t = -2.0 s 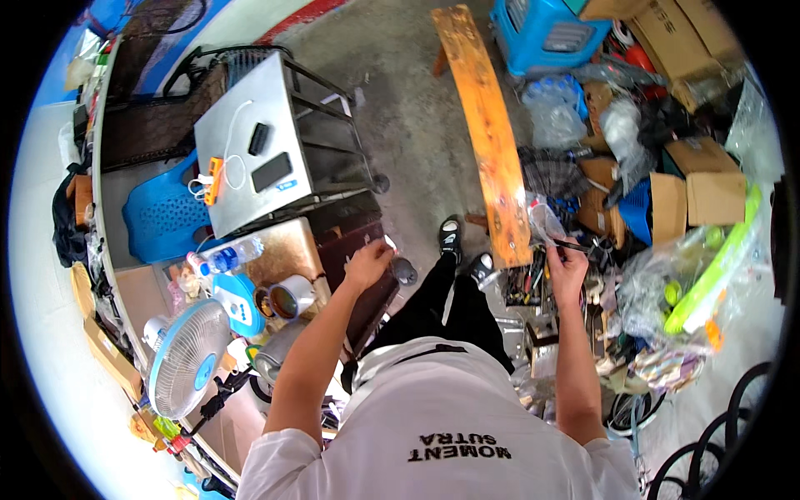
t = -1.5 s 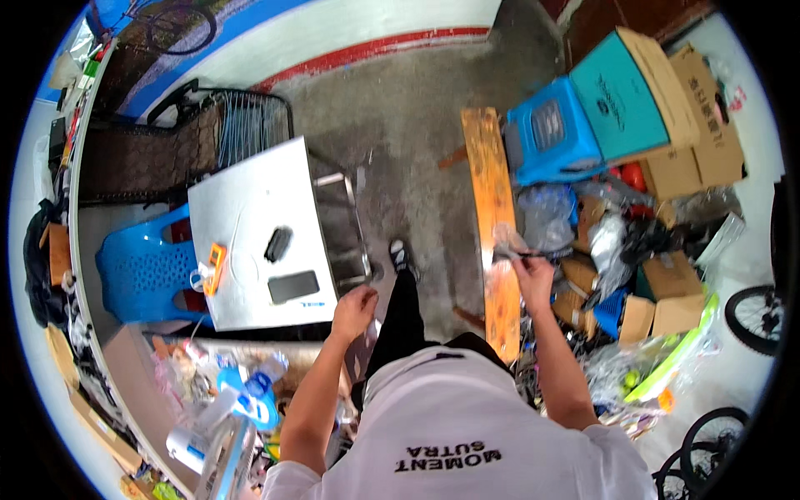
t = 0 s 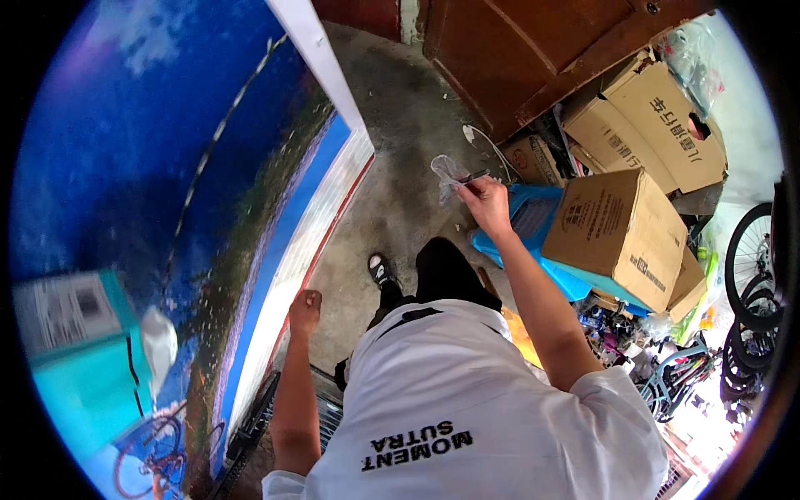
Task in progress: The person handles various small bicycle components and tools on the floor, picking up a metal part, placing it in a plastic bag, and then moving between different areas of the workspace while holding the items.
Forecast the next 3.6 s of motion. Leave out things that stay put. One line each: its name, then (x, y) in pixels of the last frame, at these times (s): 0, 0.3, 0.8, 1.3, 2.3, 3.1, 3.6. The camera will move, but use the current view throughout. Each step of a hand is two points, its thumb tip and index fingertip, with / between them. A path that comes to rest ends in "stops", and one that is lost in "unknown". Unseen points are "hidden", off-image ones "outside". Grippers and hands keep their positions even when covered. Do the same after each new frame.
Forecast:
small clear plastic bag with thin black tool: (451, 176) (454, 112) (445, 34) outside (215, 27) (161, 111) (156, 165)
left hand: (319, 294)/(318, 296) (369, 197)/(367, 197) (394, 53)/(381, 48) outside/(221, 5) (110, 112)/(108, 135) (157, 123)/(158, 135) (110, 200)/(100, 200)
right hand: (458, 188)/(466, 187) (461, 124)/(470, 127) (454, 37)/(456, 38) outside (216, 21)/(218, 21) (162, 104)/(162, 108) (156, 157)/(156, 159)

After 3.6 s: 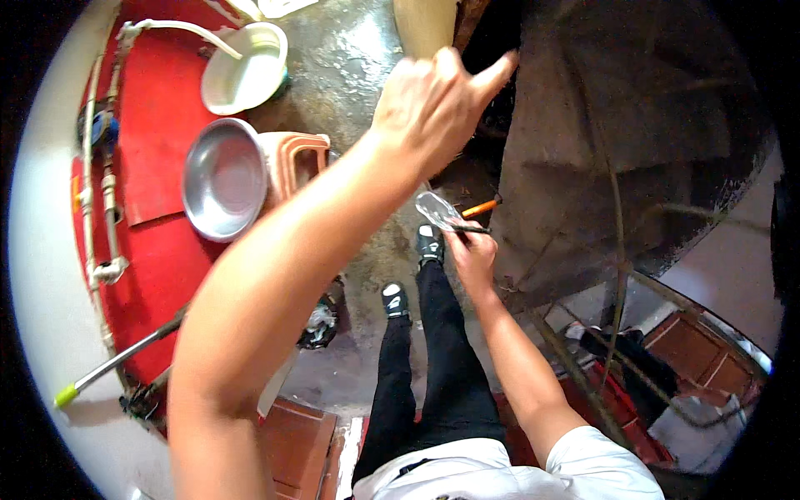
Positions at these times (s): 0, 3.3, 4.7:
left hand: (458, 92)/(511, 55) (360, 449)/(359, 448) (373, 428)/(370, 424)
right hand: (450, 232)/(454, 223) (421, 219)/(408, 206) (521, 15)/outside

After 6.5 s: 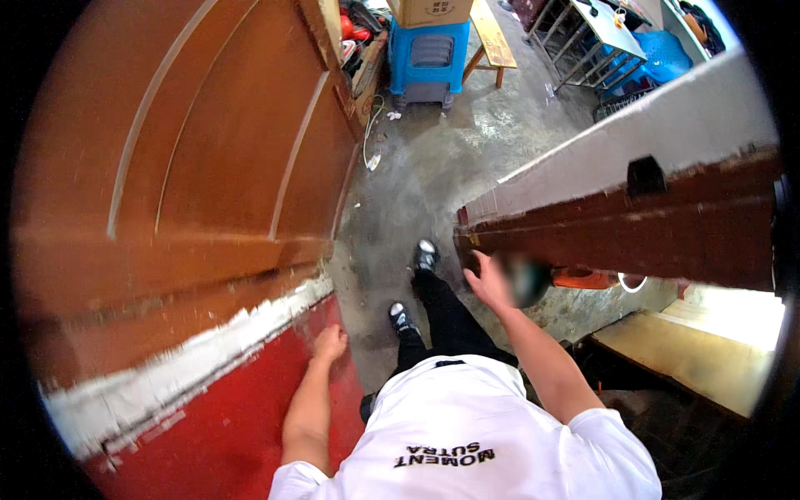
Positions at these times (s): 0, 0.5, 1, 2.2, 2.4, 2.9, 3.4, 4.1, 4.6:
left hand: (346, 335)/(340, 329) (368, 209)/(364, 205) (444, 45)/(443, 43) (507, 55)/(498, 59) (499, 56)/(492, 61) outside/(500, 3) (500, 14)/(499, 22) outside outside
right hand: (468, 273)/(478, 252) (439, 165)/(444, 159) (484, 117)/(486, 117) (624, 92)/(623, 95) (599, 55)/(597, 55) outside/(564, 1) outside outside outside

